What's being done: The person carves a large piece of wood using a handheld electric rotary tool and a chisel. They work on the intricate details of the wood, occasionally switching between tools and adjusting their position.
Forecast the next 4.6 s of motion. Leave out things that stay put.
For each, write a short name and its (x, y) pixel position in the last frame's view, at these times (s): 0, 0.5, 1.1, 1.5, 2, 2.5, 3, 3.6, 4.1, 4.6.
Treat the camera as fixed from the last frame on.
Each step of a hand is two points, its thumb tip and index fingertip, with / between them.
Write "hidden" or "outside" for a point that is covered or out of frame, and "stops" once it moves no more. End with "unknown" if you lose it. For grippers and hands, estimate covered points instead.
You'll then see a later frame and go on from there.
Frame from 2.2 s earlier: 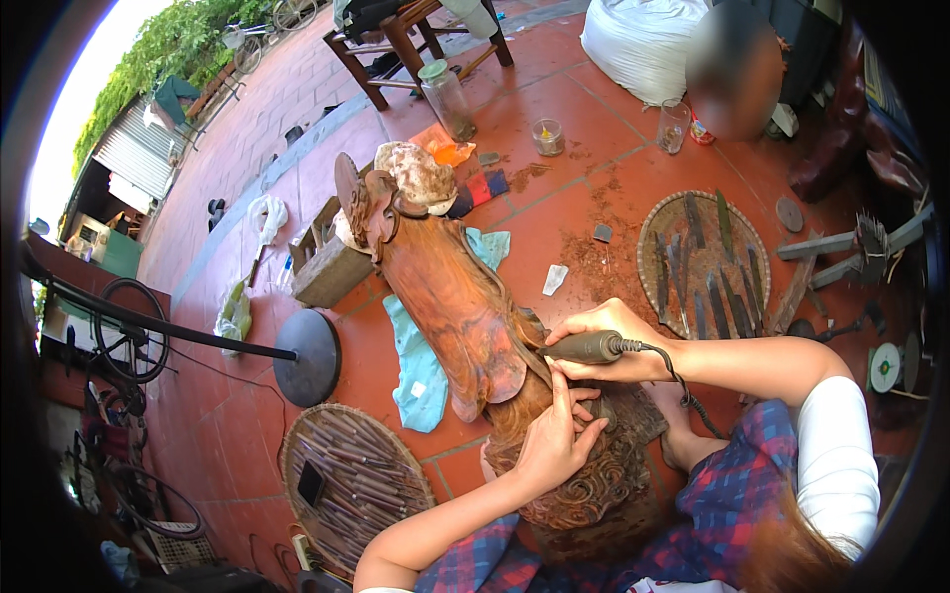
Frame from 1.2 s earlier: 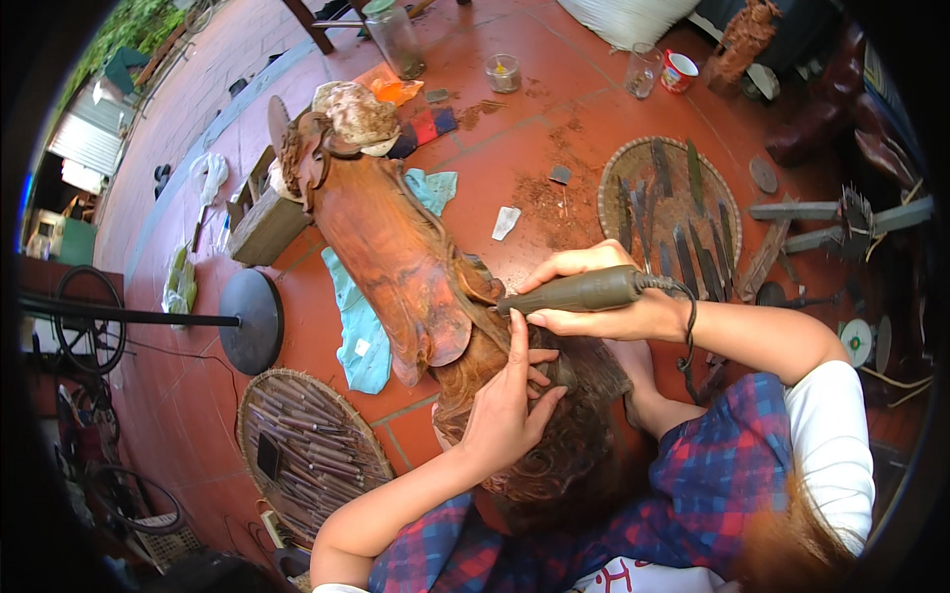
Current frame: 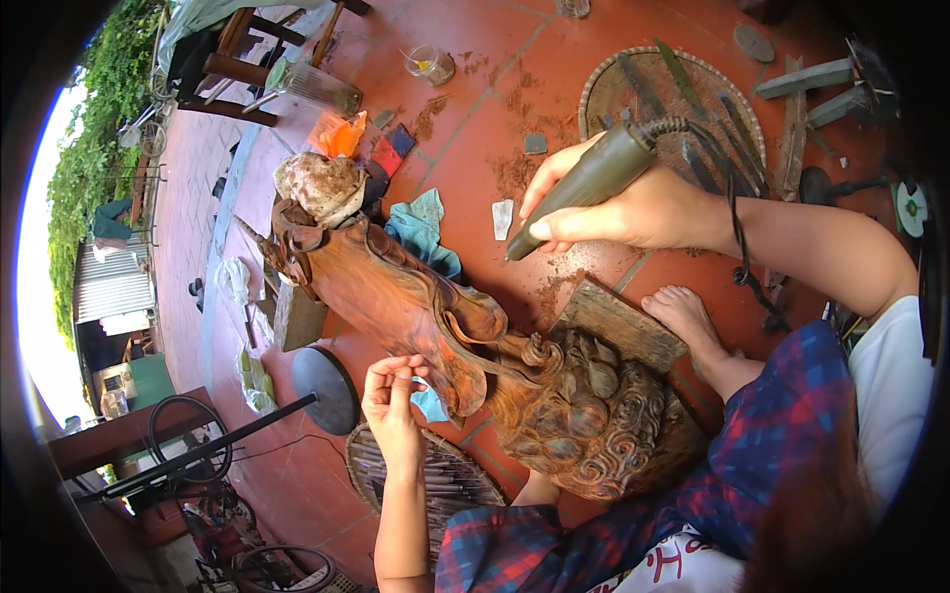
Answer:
dark green electric rotary tool: (586, 185) (566, 174) (565, 183) (659, 233) (554, 178) (498, 203) (537, 279) (532, 300) (483, 260) (458, 272)
left hand: (406, 368)/(407, 359) (418, 368)/(418, 358) (427, 370)/(424, 358) (420, 356)/(417, 342) (427, 364)/(422, 352) (430, 371)/(425, 363) (431, 372)/(425, 363) (436, 363)/(432, 357) (433, 358)/(431, 353) (429, 362)/(425, 358)
right hand: (548, 235)/(532, 223) (531, 219)/(511, 206) (532, 247)/(518, 230) (609, 291)/(595, 265) (517, 257)/(502, 236) (472, 272)/(464, 257) (481, 310)/(465, 279) (487, 316)/(469, 295) (458, 300)/(454, 284) (459, 310)/(454, 285)

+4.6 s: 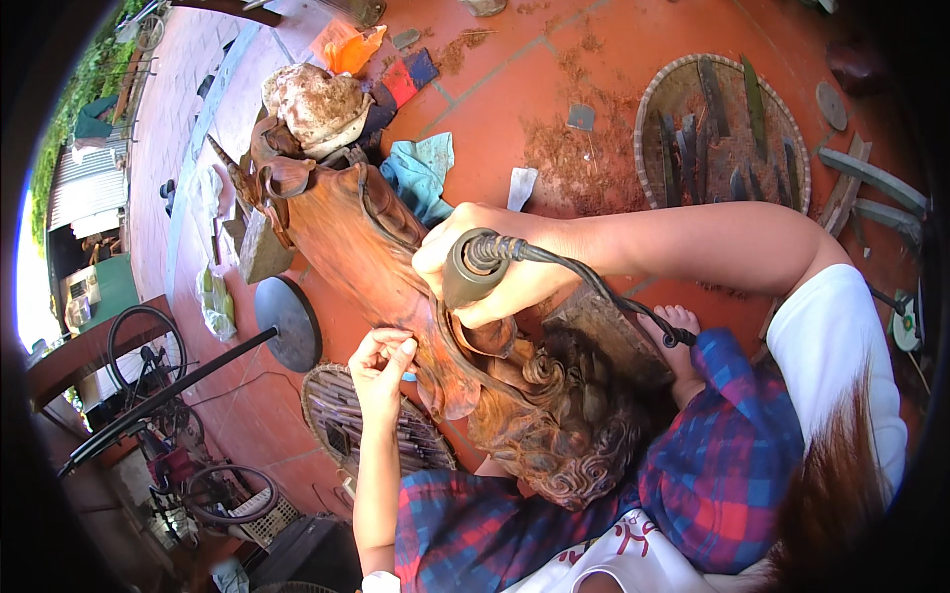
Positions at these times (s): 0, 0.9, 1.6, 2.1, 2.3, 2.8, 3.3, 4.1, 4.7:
dark green electric rotary tool: (472, 268) (474, 266) (472, 251) (467, 255) (465, 255) (471, 253) (463, 256) stops

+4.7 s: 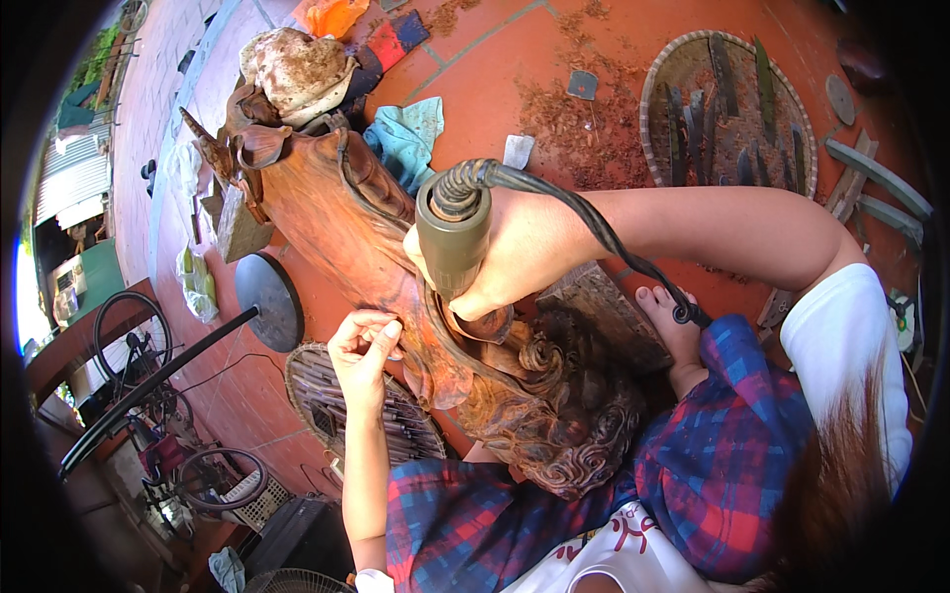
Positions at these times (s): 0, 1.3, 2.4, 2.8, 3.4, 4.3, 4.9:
dark green electric rotary tool: (451, 231) (441, 235) (443, 229) (443, 230) (438, 241) stops
right hand: (458, 306)/(458, 275) (453, 298)/(451, 267) (450, 297)/(446, 264) (453, 294)/(441, 266) (456, 311)/(460, 272) stops

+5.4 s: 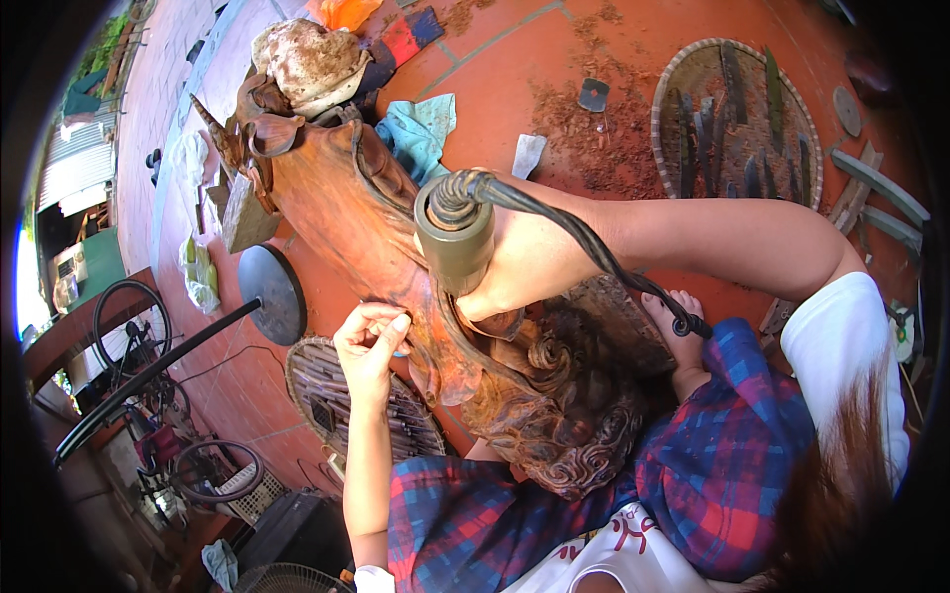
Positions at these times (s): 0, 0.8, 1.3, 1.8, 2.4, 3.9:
dark green electric rotary tool: (454, 236) (460, 234) (457, 238) (457, 237) (512, 189) (545, 273)
right hand: (468, 306)/(472, 266) (467, 310)/(465, 267) (470, 312)/(462, 270) (464, 310)/(460, 281) (488, 286)/(487, 256) (499, 317)/(497, 281)

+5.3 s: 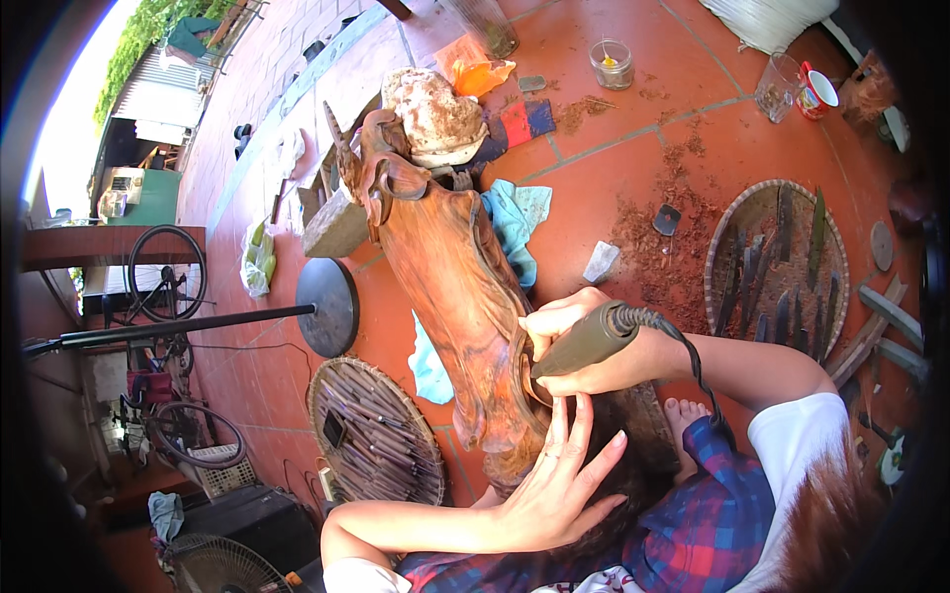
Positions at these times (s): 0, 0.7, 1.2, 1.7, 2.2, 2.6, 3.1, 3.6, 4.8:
dark green electric rotary tool: (583, 342) (583, 336) (583, 325) (580, 323) (580, 322) (647, 319) (631, 355) (624, 359) (627, 340)
right hand: (549, 375)/(568, 355) (549, 369)/(565, 351) (550, 369)/(561, 346) (548, 372)/(555, 347) (544, 364)/(556, 343) (581, 362)/(587, 339) (574, 387)/(583, 368) (560, 395)/(575, 380) (562, 369)/(573, 358)

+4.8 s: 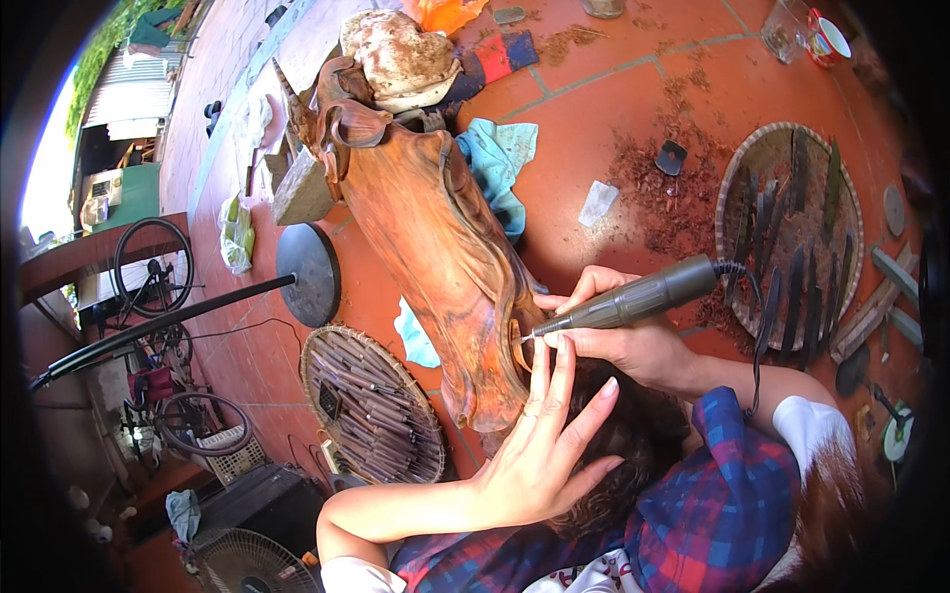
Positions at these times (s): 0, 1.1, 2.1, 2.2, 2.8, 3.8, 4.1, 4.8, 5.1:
dark green electric rotary tool: (634, 299) (664, 334) (636, 324) (636, 323) (631, 302) (630, 305) (630, 289) (634, 300) (629, 288)
left hand: (606, 462)/(611, 383) (623, 469)/(616, 382) (601, 470)/(594, 371) (602, 468)/(594, 368) (606, 434)/(589, 331) (603, 444)/(592, 342) (607, 429)/(586, 326) (601, 453)/(587, 352) (605, 433)/(587, 330)
right hand: (558, 336)/(570, 321) (627, 359)/(610, 332) (607, 343)/(573, 322) (607, 340)/(573, 319) (601, 310)/(571, 295) (601, 314)/(573, 304) (597, 299)/(569, 287) (599, 317)/(571, 307) (594, 300)/(565, 293)

